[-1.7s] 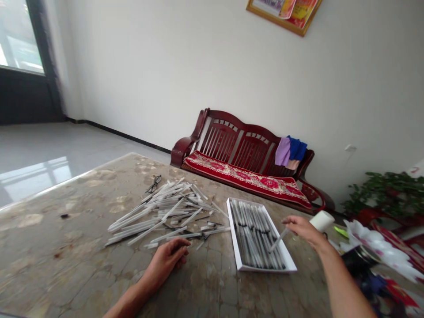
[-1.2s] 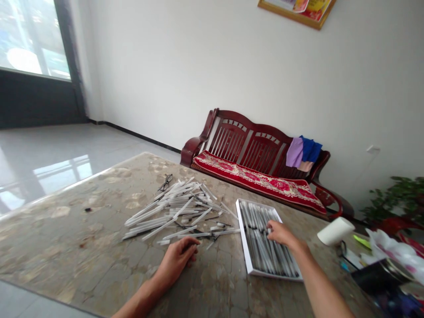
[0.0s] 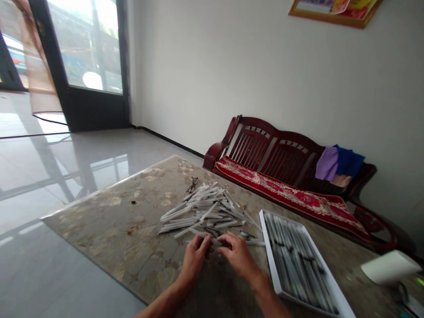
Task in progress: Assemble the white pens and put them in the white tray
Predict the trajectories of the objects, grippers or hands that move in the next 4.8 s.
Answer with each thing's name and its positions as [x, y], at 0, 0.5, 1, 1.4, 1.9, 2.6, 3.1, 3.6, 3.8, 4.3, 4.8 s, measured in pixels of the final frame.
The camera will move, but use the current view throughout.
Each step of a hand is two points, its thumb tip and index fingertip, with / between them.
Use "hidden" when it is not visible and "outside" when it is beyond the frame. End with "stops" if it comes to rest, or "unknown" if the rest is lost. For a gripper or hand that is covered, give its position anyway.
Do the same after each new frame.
white pen: [211, 239] [198, 232] [201, 232] [201, 231] [201, 229] [193, 228] [197, 229] [203, 232] [205, 233] [205, 234] [208, 235]
thin pen refill: hidden [214, 223] [232, 228] [227, 231] hidden hidden hidden hidden hidden hidden hidden
small pen tip: hidden hidden hidden hidden hidden hidden [223, 225] [222, 233] [221, 234] hidden hidden
left hand: [211, 236]/[212, 240] [204, 230]/[203, 233] [204, 230]/[204, 231] [206, 230]/[206, 232] [203, 227]/[201, 229] [197, 226]/[196, 229] [202, 227]/[202, 230] [206, 230]/[206, 231] [208, 231]/[208, 232] [209, 233]/[209, 234] [212, 235]/[212, 237]
right hand: [222, 245]/[216, 241] [207, 225]/[206, 224] [239, 226]/[236, 227] [235, 231]/[232, 231] [233, 233]/[231, 228] [220, 226]/[215, 224] [223, 226]/[221, 223] [221, 235]/[222, 233] [221, 236]/[221, 236] [222, 235]/[220, 239] [225, 237]/[223, 244]

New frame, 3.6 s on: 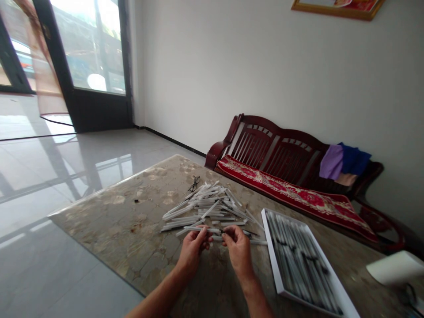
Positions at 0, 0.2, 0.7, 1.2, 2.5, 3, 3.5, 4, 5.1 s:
white pen: [204, 230] [206, 231] [207, 232] [209, 233] [212, 236] [213, 236] [216, 239] [191, 227] [214, 234]
left hand: [208, 228]/[208, 229] [209, 230]/[209, 230] [211, 231]/[211, 232] [213, 234]/[213, 235] [216, 235]/[215, 238] [218, 237]/[217, 241] [209, 240]/[213, 239] [198, 229]/[197, 231] [222, 231]/[220, 236]
right hand: [223, 233]/[223, 232] [223, 234]/[222, 234] [223, 234]/[222, 237] [226, 235]/[224, 242] [229, 237]/[225, 248] [225, 241]/[223, 253] [225, 240]/[226, 255] [218, 221]/[212, 222] [241, 234]/[239, 233]

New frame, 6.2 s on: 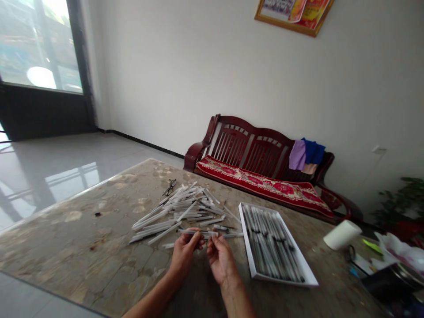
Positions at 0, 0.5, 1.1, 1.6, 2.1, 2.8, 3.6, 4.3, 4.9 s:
white pen: [201, 232] [250, 219] hidden hidden hidden hidden hidden hidden hidden
white pen: hidden hidden hidden [211, 199] [184, 227] [178, 227] [179, 227] [179, 226] [182, 229]
thin pen refill: hidden hidden hidden hidden hidden [199, 198] [212, 221] [209, 223] hidden
left hand: [202, 233]/[201, 232] [199, 243]/[203, 240] [197, 246]/[201, 249] [195, 240]/[199, 239] [187, 226]/[186, 234] [187, 226]/[186, 231] [184, 224]/[182, 226] [184, 225]/[180, 225] [188, 227]/[187, 228]
right hand: [212, 236]/[213, 234] [250, 206]/[252, 210] [231, 210]/[230, 210] [212, 214]/[211, 212] [191, 225]/[188, 227] [200, 202]/[198, 202] [216, 221]/[217, 221] [218, 224]/[217, 222] [206, 213]/[204, 213]

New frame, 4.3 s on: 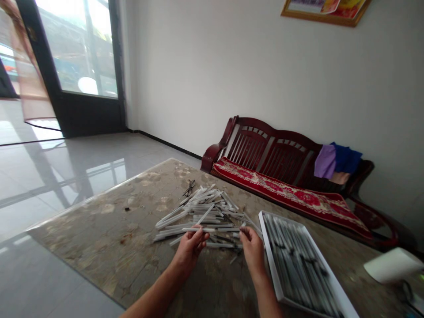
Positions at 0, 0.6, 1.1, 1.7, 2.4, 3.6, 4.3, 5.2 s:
white pen: [200, 230] [203, 233] [201, 231] [204, 232] [209, 236] [212, 240] [217, 245] [198, 226]
left hand: [205, 230]/[201, 228] [210, 233]/[208, 232] [208, 230]/[205, 230] [210, 232]/[207, 232] [214, 237]/[210, 236] [217, 240]/[214, 240] [210, 239]/[214, 241] [203, 224]/[202, 225]
right hand: [239, 232]/[237, 230] [225, 218]/[222, 218] [225, 227]/[224, 223] [221, 234]/[221, 232] [226, 238]/[223, 245] [227, 243]/[224, 255] [230, 231]/[224, 245] [226, 229]/[221, 225]

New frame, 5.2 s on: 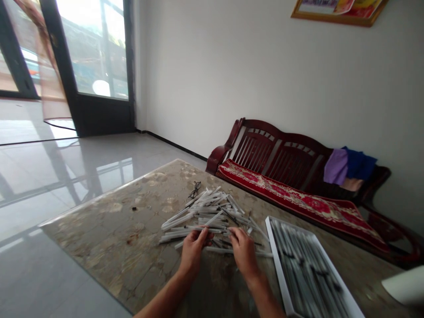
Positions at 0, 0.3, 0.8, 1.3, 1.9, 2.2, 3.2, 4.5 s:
white pen: [204, 230] [209, 232] [216, 237] [244, 255] [321, 282] [302, 279] hidden hidden
white pen: hidden hidden hidden hidden hidden hidden [223, 249] [205, 238]
clear pen cap: [230, 230] [227, 234] [227, 244] hidden hidden hidden hidden hidden
left hand: [209, 228]/[208, 228] [213, 232]/[212, 231] [218, 236]/[216, 238] [231, 252]/[230, 251] [232, 254]/[230, 254] [232, 253]/[229, 254] [224, 264]/[226, 268] [212, 240]/[213, 238]
right hand: [232, 234]/[227, 230] [231, 239]/[223, 233] [228, 249]/[221, 248] [258, 265]/[251, 265] [340, 278]/[331, 275] [306, 258]/[296, 254] [258, 253]/[253, 253] [232, 239]/[229, 240]

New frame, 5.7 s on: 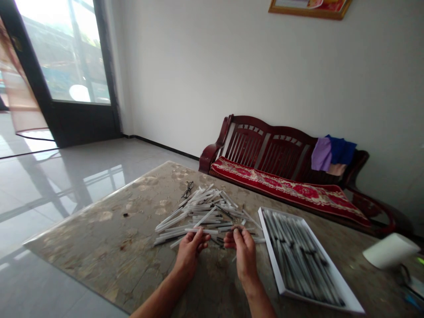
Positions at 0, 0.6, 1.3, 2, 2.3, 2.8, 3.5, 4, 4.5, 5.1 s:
white pen: [202, 231] [200, 228] [203, 230] [206, 231] [207, 233] [210, 236] [212, 238] [213, 239] [213, 241] [207, 236]
left hand: [205, 228]/[202, 232] [201, 227]/[198, 228] [206, 229]/[203, 227] [210, 231]/[207, 232] [210, 233]/[208, 234] [212, 235]/[210, 237] [215, 237]/[212, 239] [216, 239]/[212, 240] [216, 239]/[212, 240] [210, 234]/[209, 241]
right hand: [235, 227]/[232, 229] [224, 215]/[222, 215] [225, 226]/[225, 224] [224, 230]/[223, 229] [226, 232]/[225, 238] [229, 236]/[223, 247] [228, 239]/[226, 250] [228, 240]/[228, 255] [227, 239]/[226, 257] [235, 229]/[233, 229]

